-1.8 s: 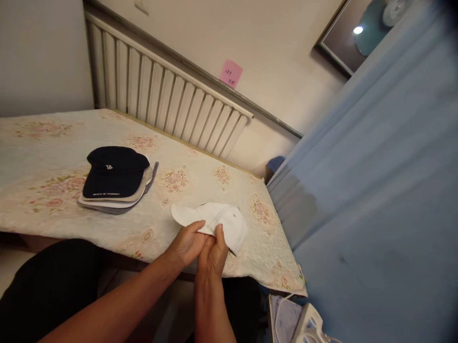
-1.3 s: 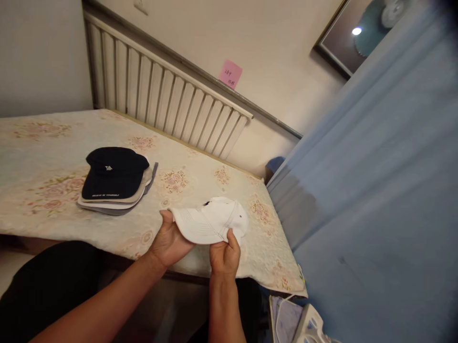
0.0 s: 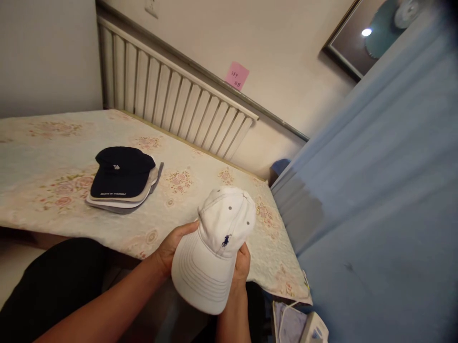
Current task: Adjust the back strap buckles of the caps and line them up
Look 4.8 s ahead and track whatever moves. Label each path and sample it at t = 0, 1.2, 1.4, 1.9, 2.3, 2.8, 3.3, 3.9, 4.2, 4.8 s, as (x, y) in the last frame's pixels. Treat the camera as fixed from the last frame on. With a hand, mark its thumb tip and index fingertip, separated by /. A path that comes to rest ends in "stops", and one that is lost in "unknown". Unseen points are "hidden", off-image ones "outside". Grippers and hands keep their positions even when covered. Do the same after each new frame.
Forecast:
white baseball cap with dark pony logo: (218, 243) (209, 226) (209, 225) (205, 213) (207, 213) (208, 213) (212, 216) (216, 216) (217, 216) (213, 214)
left hand: (202, 224)/(221, 229) (206, 216)/(212, 211) (206, 216)/(211, 212) (197, 206)/(209, 203) (208, 215)/(217, 208) (201, 209)/(209, 201) (190, 203)/(196, 197) (194, 207)/(199, 201) (199, 209)/(206, 203) (186, 203)/(196, 196)
right hand: (235, 232)/(222, 224) (199, 237)/(204, 227) (189, 252)/(205, 232) (221, 242)/(223, 227) (214, 229)/(217, 219) (222, 229)/(219, 216) (227, 229)/(225, 218) (224, 224)/(223, 213) (222, 222)/(221, 210) (237, 219)/(234, 208)

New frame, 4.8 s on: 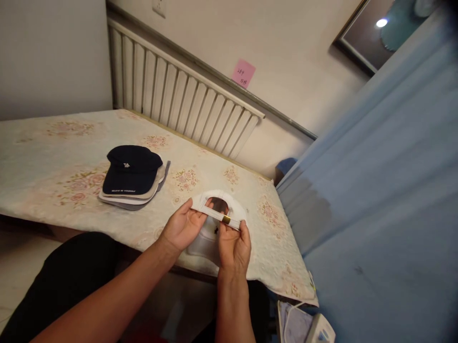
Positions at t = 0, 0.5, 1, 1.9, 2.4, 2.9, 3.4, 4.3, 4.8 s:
white baseball cap with dark pony logo: (219, 212) (221, 210) (221, 207) (213, 213) (218, 211) (220, 214) (223, 219) (213, 233) (214, 231)
left hand: (193, 200)/(202, 194) (192, 199)/(201, 192) (203, 206)/(210, 196) (205, 211)/(212, 203) (204, 210)/(208, 197) (192, 200)/(204, 191) (173, 198)/(203, 194) (191, 210)/(216, 215) (198, 221)/(207, 223)
right hand: (243, 218)/(240, 206) (239, 218)/(237, 211) (229, 218)/(228, 207) (230, 220)/(233, 208) (240, 224)/(242, 211) (240, 225)/(245, 212) (249, 228)/(247, 218) (228, 229)/(216, 224) (232, 234)/(224, 226)

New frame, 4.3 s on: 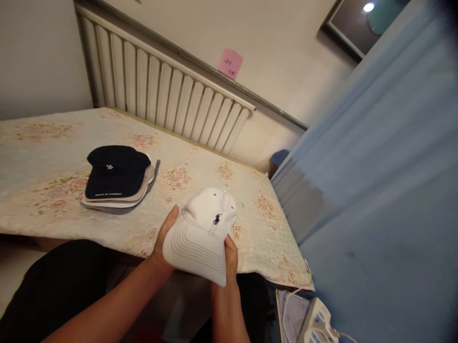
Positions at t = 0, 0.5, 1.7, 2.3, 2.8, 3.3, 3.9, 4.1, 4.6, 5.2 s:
white baseball cap with dark pony logo: (205, 232) (205, 229) (205, 250) (206, 255) (205, 256) (207, 253) (206, 253) (207, 253) (204, 253) (203, 238)
left hand: (180, 209)/(207, 213) (188, 221)/(198, 222) (184, 220)/(199, 217) (178, 217)/(197, 216) (179, 215)/(197, 214) (187, 235)/(200, 227) (190, 242)/(201, 228) (192, 241)/(201, 230) (189, 240)/(200, 227) (190, 229)/(196, 217)
right hand: (221, 226)/(208, 222) (225, 230)/(217, 223) (227, 240)/(226, 227) (231, 241)/(229, 227) (229, 241)/(229, 227) (230, 240)/(230, 233) (230, 238)/(228, 232) (230, 238)/(228, 233) (228, 238)/(225, 235) (223, 262)/(219, 250)

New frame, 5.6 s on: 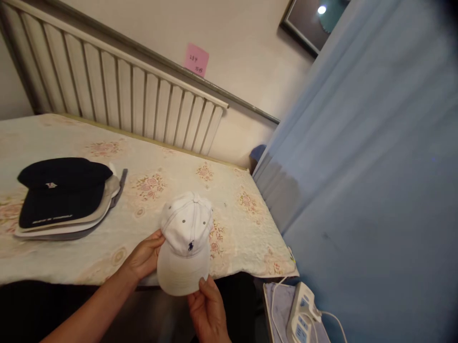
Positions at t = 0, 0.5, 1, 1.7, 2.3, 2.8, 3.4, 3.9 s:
white baseball cap with dark pony logo: (186, 240) (197, 235) (218, 215) (234, 194) (234, 200) stops
left hand: (170, 239)/(176, 224) (183, 232)/(187, 224) (175, 240)/(176, 232) (174, 241)/(176, 233) (174, 242)/(176, 233) (174, 241)/(176, 232) (175, 240)/(176, 232) (169, 247)/(176, 236)
right hand: (201, 281)/(200, 265) (216, 268)/(215, 252) (232, 240)/(232, 234) (241, 212)/(244, 212) (242, 217)/(244, 216) (244, 217)/(246, 218) (241, 228)/(243, 227) (210, 243)/(207, 239)

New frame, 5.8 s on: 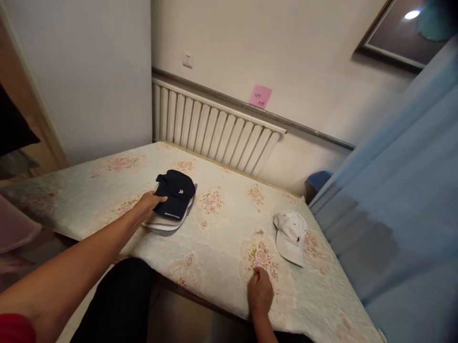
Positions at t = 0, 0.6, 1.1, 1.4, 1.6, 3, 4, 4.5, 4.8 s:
navy baseball cap with white lettering: hidden (210, 203) (222, 232) (226, 233) (227, 232) (231, 248) (227, 262) (224, 263) (221, 258)
right hand: (258, 273)/(255, 270) (259, 273)/(255, 268) (259, 273)/(254, 268) (258, 272)/(254, 267) (258, 270)/(254, 266) (233, 247)/(233, 242) (234, 253)/(237, 245) (233, 256)/(234, 251) (226, 263)/(221, 263)

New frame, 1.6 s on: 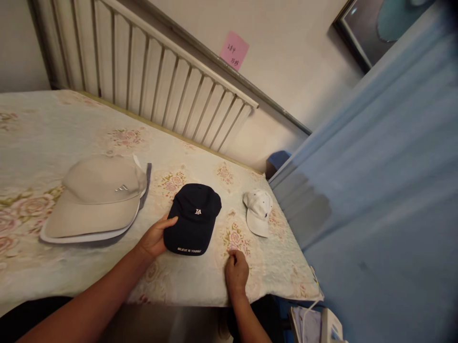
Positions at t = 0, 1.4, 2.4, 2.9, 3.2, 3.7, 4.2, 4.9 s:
navy baseball cap with white lettering: (192, 218) (194, 237) (188, 254) (184, 255) (179, 251) (199, 224) (192, 227) (201, 226)
left hand: (181, 219)/(183, 205) (183, 228)/(196, 228) (184, 234)/(196, 225) (180, 223)/(190, 215) (176, 216)/(185, 212) (178, 217)/(187, 209) (184, 220)/(195, 217) (191, 231)/(189, 236)
right hand: (233, 256)/(229, 253) (210, 245)/(208, 238) (211, 252)/(214, 240) (210, 254)/(210, 247) (201, 265)/(195, 264) (231, 245)/(229, 240) (191, 258)/(191, 244) (197, 233)/(192, 231)

